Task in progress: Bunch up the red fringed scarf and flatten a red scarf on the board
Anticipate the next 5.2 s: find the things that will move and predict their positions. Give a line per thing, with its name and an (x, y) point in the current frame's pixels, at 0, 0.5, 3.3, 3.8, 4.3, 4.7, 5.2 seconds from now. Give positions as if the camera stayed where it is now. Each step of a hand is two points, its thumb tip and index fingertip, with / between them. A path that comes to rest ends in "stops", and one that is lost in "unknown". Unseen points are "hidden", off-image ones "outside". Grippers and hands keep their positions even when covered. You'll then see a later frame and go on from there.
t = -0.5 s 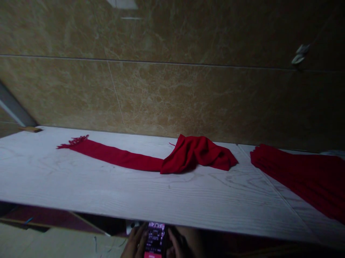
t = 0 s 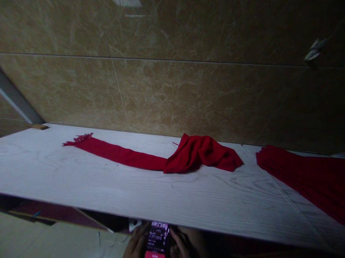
red fringed scarf: (182, 158) (182, 158) (178, 149) (180, 149) (181, 150) (177, 149) (182, 152)

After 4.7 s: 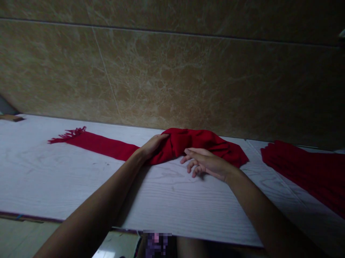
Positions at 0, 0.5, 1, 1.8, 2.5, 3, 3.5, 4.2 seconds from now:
red fringed scarf: (176, 144) (182, 147) (179, 146) (181, 143) (187, 140) (183, 138) (183, 140) (186, 139)
left hand: (172, 135)/(176, 140) (183, 139)/(180, 143) (173, 134)/(174, 135) (172, 129)/(177, 133) (182, 144)/(183, 143) (179, 148)/(175, 147) (173, 142)/(169, 145) (181, 139)/(180, 141)

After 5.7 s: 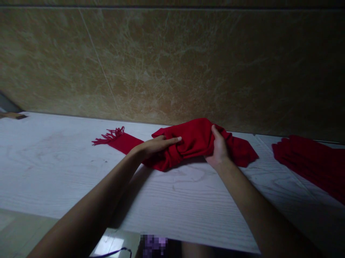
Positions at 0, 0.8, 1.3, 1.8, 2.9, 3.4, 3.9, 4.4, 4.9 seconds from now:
red fringed scarf: (190, 141) (187, 140) (193, 134) (189, 134) (189, 138) (189, 134) (186, 133) (186, 135) (188, 135)
left hand: (182, 139)/(181, 144) (171, 136)/(177, 131) (184, 138)/(182, 141) (182, 136)/(179, 140) (180, 135)/(177, 130) (176, 125)/(184, 133) (161, 120)/(164, 125) (180, 139)/(177, 135) (175, 137)/(167, 143)
right hand: (210, 124)/(200, 123) (195, 130)/(179, 133) (181, 142)/(180, 137) (190, 134)/(190, 135) unknown

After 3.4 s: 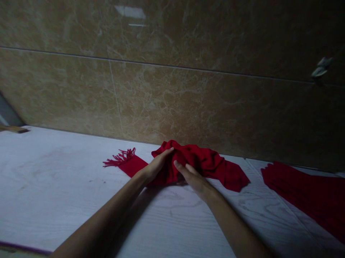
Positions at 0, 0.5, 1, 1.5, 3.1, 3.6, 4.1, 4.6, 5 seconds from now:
left hand: (176, 149)/(183, 156) (162, 143)/(164, 148) (179, 162)/(176, 157) (174, 159)/(167, 165) (177, 151)/(177, 150) (184, 172)/(176, 166) unknown

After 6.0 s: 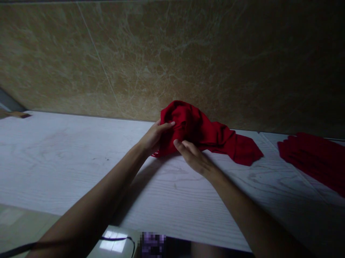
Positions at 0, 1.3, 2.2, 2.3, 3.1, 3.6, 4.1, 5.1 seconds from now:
red fringed scarf: (193, 130) (190, 131) (196, 137) (196, 136) (193, 133) (194, 129) (198, 129) (197, 128)
left hand: (178, 124)/(179, 120) (165, 122)/(167, 118) (183, 134)/(185, 134) (178, 130)/(183, 127) (181, 129)/(180, 125) (187, 131)/(190, 131) (188, 135)/(186, 138) (168, 124)/(171, 121)
right hand: (171, 144)/(177, 152) (198, 127)/(194, 128) (210, 123)/(201, 121) (211, 123)/(201, 119) unknown

